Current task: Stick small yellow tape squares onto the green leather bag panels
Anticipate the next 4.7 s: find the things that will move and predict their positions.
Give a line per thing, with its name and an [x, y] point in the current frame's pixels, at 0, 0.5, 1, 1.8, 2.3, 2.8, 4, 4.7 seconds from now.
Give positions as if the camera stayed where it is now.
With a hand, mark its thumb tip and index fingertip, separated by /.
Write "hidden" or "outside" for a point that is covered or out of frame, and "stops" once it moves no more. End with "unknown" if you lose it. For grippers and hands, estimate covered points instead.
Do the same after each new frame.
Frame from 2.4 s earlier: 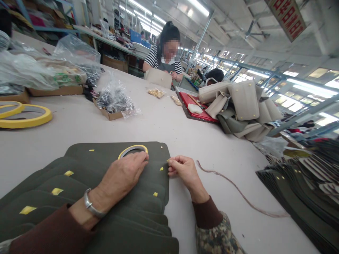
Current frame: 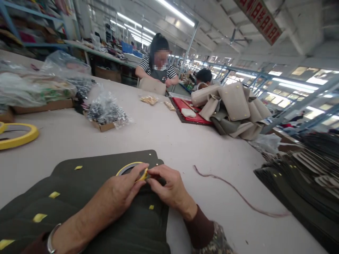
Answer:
yellow tape roll: [132, 174] [131, 171] [129, 172] [126, 173] [125, 172] [123, 174] [133, 176] [125, 173]
left hand: [143, 180]/[148, 166] [142, 179]/[145, 181] unknown
right hand: [151, 180]/[146, 176] [152, 180]/[147, 183] [148, 177]/[148, 178] [158, 174]/[160, 178] [158, 177]/[159, 174] [156, 179]/[154, 182] [155, 171]/[157, 173] [154, 171]/[152, 171]

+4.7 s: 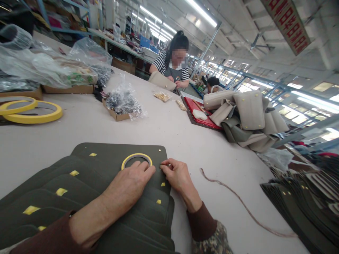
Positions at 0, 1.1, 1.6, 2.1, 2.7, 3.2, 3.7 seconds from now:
yellow tape roll: [137, 164] [144, 163] [141, 163] [139, 162] [137, 162] [138, 163] [142, 162]
small yellow tape square: hidden hidden hidden [156, 170] [161, 159] [161, 159] hidden
left hand: [146, 175]/[149, 178] [150, 175]/[158, 162] unknown

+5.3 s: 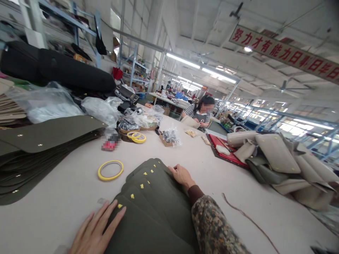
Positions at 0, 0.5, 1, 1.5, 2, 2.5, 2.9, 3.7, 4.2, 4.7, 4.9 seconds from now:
stack of green leather panels: [151, 212] [154, 228] [145, 249] [162, 235] [162, 237] [163, 236] [160, 236] [161, 230] [159, 233] [167, 225] [163, 216]
left hand: outside/[122, 213] [120, 253]/[122, 208] [121, 247]/[118, 214] [126, 226]/[118, 184] [122, 219]/[120, 206] [122, 215]/[119, 216] [131, 217]/[124, 190] [118, 201]/[124, 194] [120, 194]/[110, 204] [159, 227]/[168, 200] [159, 222]/[169, 196]
right hand: [169, 166]/[173, 171] [156, 212]/[159, 191] [153, 245]/[153, 207] [168, 248]/[163, 198] [167, 249]/[162, 209] [167, 246]/[162, 211] [165, 251]/[159, 208] [167, 249]/[158, 210] [167, 250]/[158, 216] [187, 239]/[188, 200] [253, 252]/[253, 218]

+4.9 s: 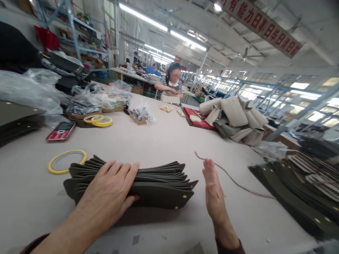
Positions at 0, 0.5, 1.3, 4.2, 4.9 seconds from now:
stack of green leather panels: [132, 183] [122, 189] [120, 183] hidden [280, 161]
left hand: [132, 189]/[139, 166] [133, 186]/[143, 167] [140, 185]/[148, 164] unknown
right hand: [206, 181]/[209, 160] [189, 182]/[189, 164] [189, 181]/[185, 174] unknown

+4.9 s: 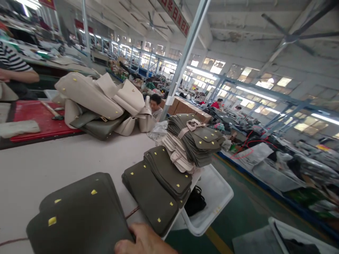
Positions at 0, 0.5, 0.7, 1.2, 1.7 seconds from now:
stack of green leather panels: [82, 222] [141, 188] [152, 180] [169, 173] [173, 168]
right hand: [125, 239]/[126, 240] [170, 167]/[168, 166] [170, 167]/[166, 166] [175, 163]/[173, 165] [174, 165]/[172, 163]

